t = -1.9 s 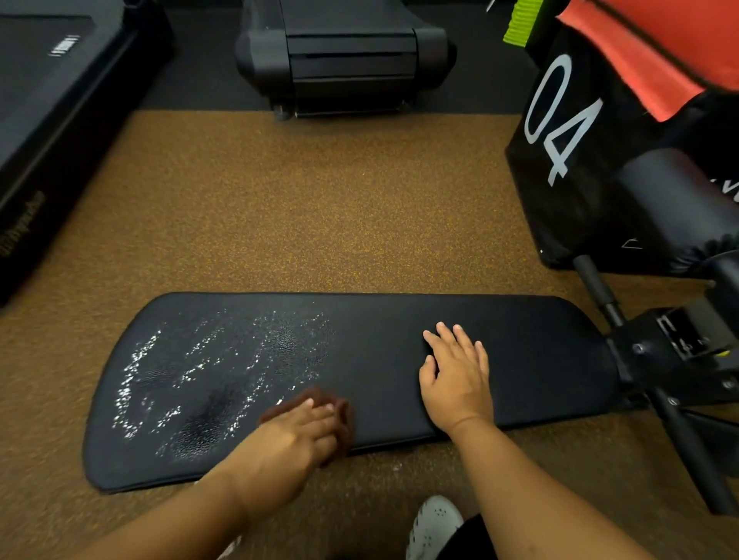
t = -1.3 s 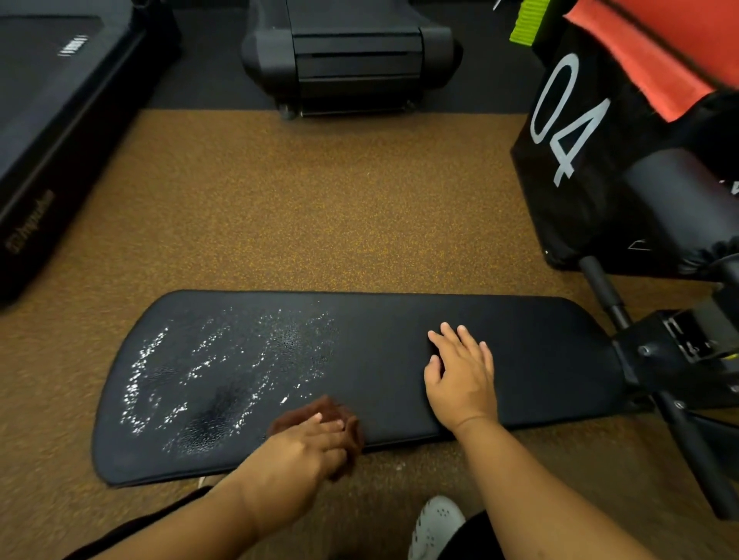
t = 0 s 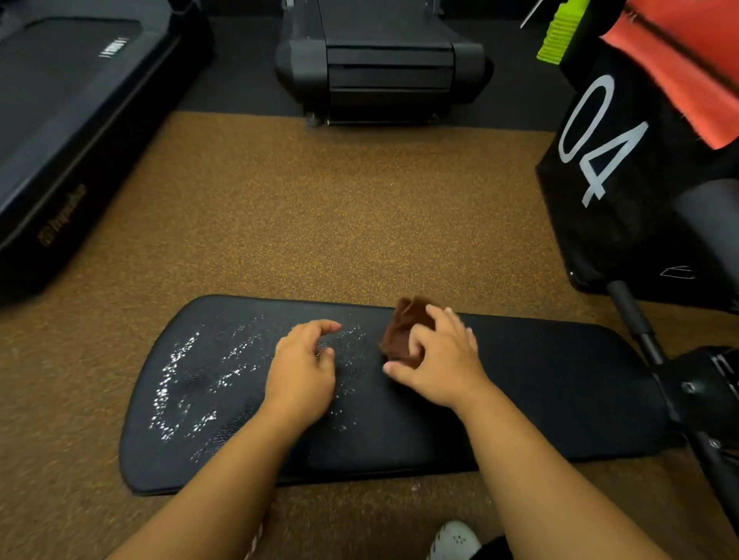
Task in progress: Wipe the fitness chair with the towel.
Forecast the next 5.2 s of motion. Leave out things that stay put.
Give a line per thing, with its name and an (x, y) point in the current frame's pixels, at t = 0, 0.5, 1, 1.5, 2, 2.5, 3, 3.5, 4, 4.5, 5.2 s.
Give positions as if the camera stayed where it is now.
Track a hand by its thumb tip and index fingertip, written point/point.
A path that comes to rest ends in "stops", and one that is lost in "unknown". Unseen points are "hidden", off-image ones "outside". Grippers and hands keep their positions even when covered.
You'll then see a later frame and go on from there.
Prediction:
small brown towel: (408, 330) (419, 311) (374, 301) (337, 334) (381, 326) (360, 345) (317, 432) (342, 440) (368, 411) (391, 390) (387, 308)
left hand: (328, 348)/(340, 325) (300, 369)/(311, 344) (285, 361)/(283, 329) (265, 371)/(278, 332) (258, 376)/(282, 334) (257, 378)/(282, 335) stops
right hand: (388, 368)/(417, 355) (408, 316)/(420, 298) (365, 303)/(374, 301) (340, 352)/(332, 329) (385, 335)/(382, 314) (355, 367)/(356, 344) (332, 465)/(317, 440) (367, 463)/(345, 440) (398, 438)/(373, 411) (411, 413)/(401, 392) (379, 316)/(387, 298)

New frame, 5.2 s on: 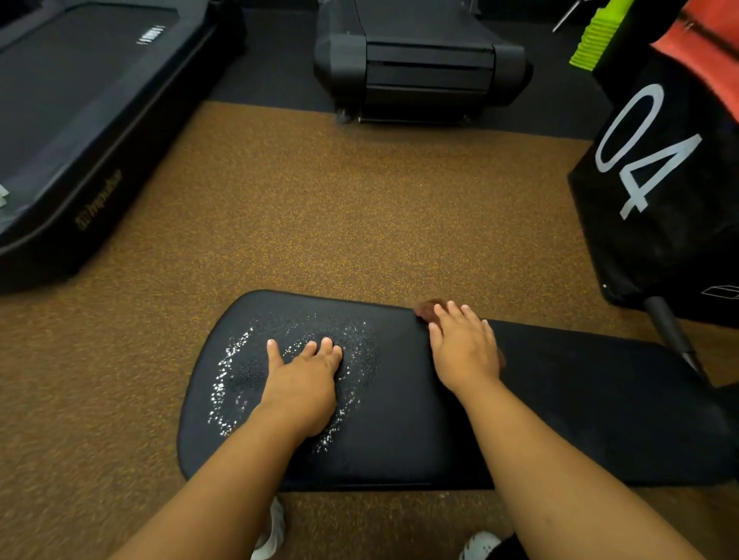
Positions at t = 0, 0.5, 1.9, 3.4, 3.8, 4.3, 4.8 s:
small brown towel: (441, 314) (391, 296) (340, 402) (432, 372) (414, 443) (360, 316) (315, 295)
left hand: (310, 376)/(337, 333) (308, 377)/(336, 331) (274, 387)/(301, 342) (318, 387)/(314, 365) (295, 382)/(308, 358) (263, 363)/(265, 326) (239, 351)/(258, 318)
right hand: (435, 321)/(439, 303) (390, 293)/(401, 302) (328, 433)/(311, 405) (419, 392)/(409, 364) (424, 466)/(400, 450) (361, 330)/(357, 307) (318, 300)/(318, 288)

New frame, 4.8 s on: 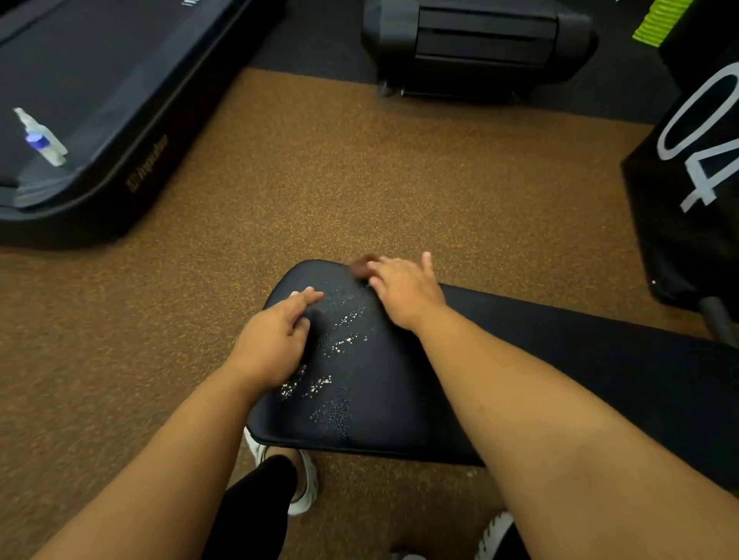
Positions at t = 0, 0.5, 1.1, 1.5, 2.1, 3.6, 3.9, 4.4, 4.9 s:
small brown towel: (369, 268) (377, 286) (363, 322) (367, 334) (313, 416) (370, 324) (343, 365) (303, 258) (292, 278)
left hand: (302, 317)/(320, 287) (267, 322)/(272, 295) (261, 321)/(274, 295) (260, 324)/(275, 296) (260, 327)/(273, 297) (255, 338)/(273, 296) (254, 336)/(274, 294) (261, 333)/(276, 294) (257, 330)/(271, 292)
right hand: (374, 273)/(372, 262) (363, 301)/(361, 279) (373, 333)/(359, 313) (372, 343)/(357, 323) (324, 451)/(300, 429) (381, 344)/(361, 330) (371, 377)/(345, 370) (299, 259)/(304, 261) (304, 283)/(290, 271)

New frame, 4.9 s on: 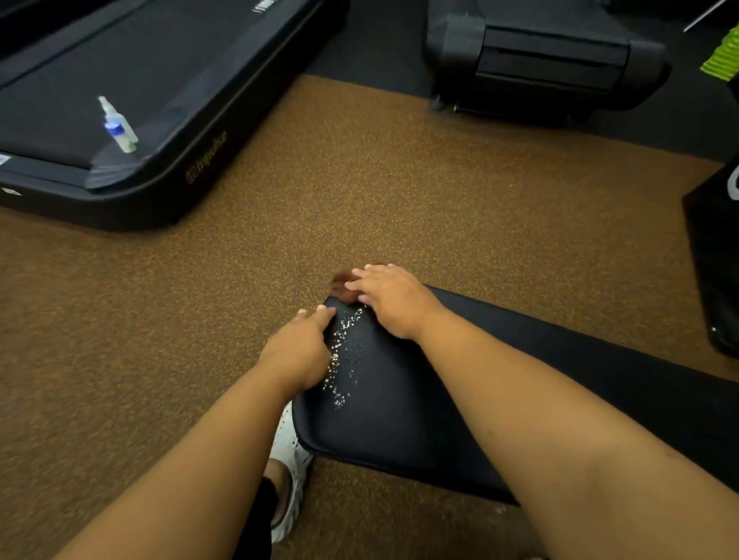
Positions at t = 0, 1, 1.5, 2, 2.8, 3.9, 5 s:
small brown towel: (350, 285) (345, 338) (330, 374) (338, 383) (366, 425) (324, 281) (320, 339)
left hand: (314, 334)/(329, 297) (293, 347)/(293, 310) (285, 345)/(288, 314) (290, 344)/(298, 316) (290, 352)/(300, 324) (274, 340)/(280, 311) (247, 334)/(250, 301)
right hand: (362, 291)/(348, 277) (334, 355)/(318, 333) (326, 401)/(302, 385) (347, 405)/(322, 392) (379, 456)/(347, 441) (328, 279)/(333, 281) (263, 398)/(291, 393)

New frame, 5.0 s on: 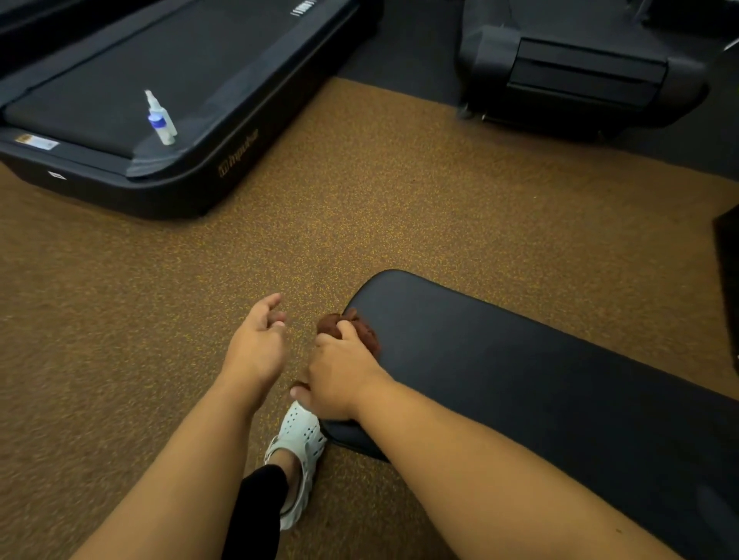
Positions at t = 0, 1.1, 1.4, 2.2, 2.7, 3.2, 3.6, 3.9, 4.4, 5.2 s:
small brown towel: (346, 335) (432, 308) (455, 298) (420, 333) (447, 314) (411, 263) (348, 314) (327, 415) (498, 503) (523, 378)
left hand: (279, 324)/(282, 293) (323, 333)/(329, 306) (324, 327)/(330, 299) (336, 313)/(342, 286) (331, 319)/(336, 292) (331, 316)/(336, 289) (300, 297)/(300, 265) (313, 306)/(318, 272) (426, 346)/(438, 318) (512, 334)/(527, 303)
right hand: (290, 386)/(315, 385) (442, 317)/(429, 298) (466, 280)/(449, 287) (433, 317)/(426, 296) (448, 337)/(435, 313) (411, 267)/(411, 270) (308, 340)/(314, 338) (326, 470)/(323, 473) (485, 521)/(475, 519) (488, 372)/(482, 347)

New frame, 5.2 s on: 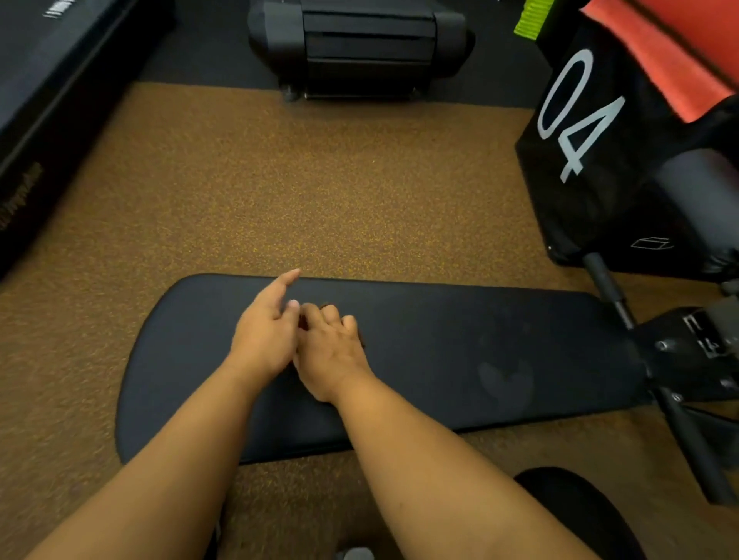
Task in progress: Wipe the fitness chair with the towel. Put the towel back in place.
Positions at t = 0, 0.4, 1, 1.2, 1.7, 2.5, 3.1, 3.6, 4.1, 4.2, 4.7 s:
small brown towel: (329, 335) (504, 311) (366, 356) (365, 388) (577, 361) (613, 367) (514, 286) (548, 298) (423, 421) (467, 431) (683, 422)
left hand: (292, 301)/(300, 268) (366, 328)/(364, 296) (369, 303)/(371, 274) (380, 307)/(387, 278) (395, 323)/(402, 294) (428, 328)/(431, 299) (391, 303)/(400, 273) (386, 293)/(393, 260) (431, 319)/(434, 288) (459, 322)/(459, 297) outside/(637, 332)
right hand: (293, 342)/(286, 320) (495, 322)/(492, 298) (351, 388)/(340, 365) (379, 409)/(350, 382) (570, 377)/(574, 344) (616, 394)/(607, 353) (513, 285)/(497, 275) (551, 302)/(536, 291) (432, 428)/(413, 410) (479, 399)/(458, 381) (721, 355)/(637, 347)

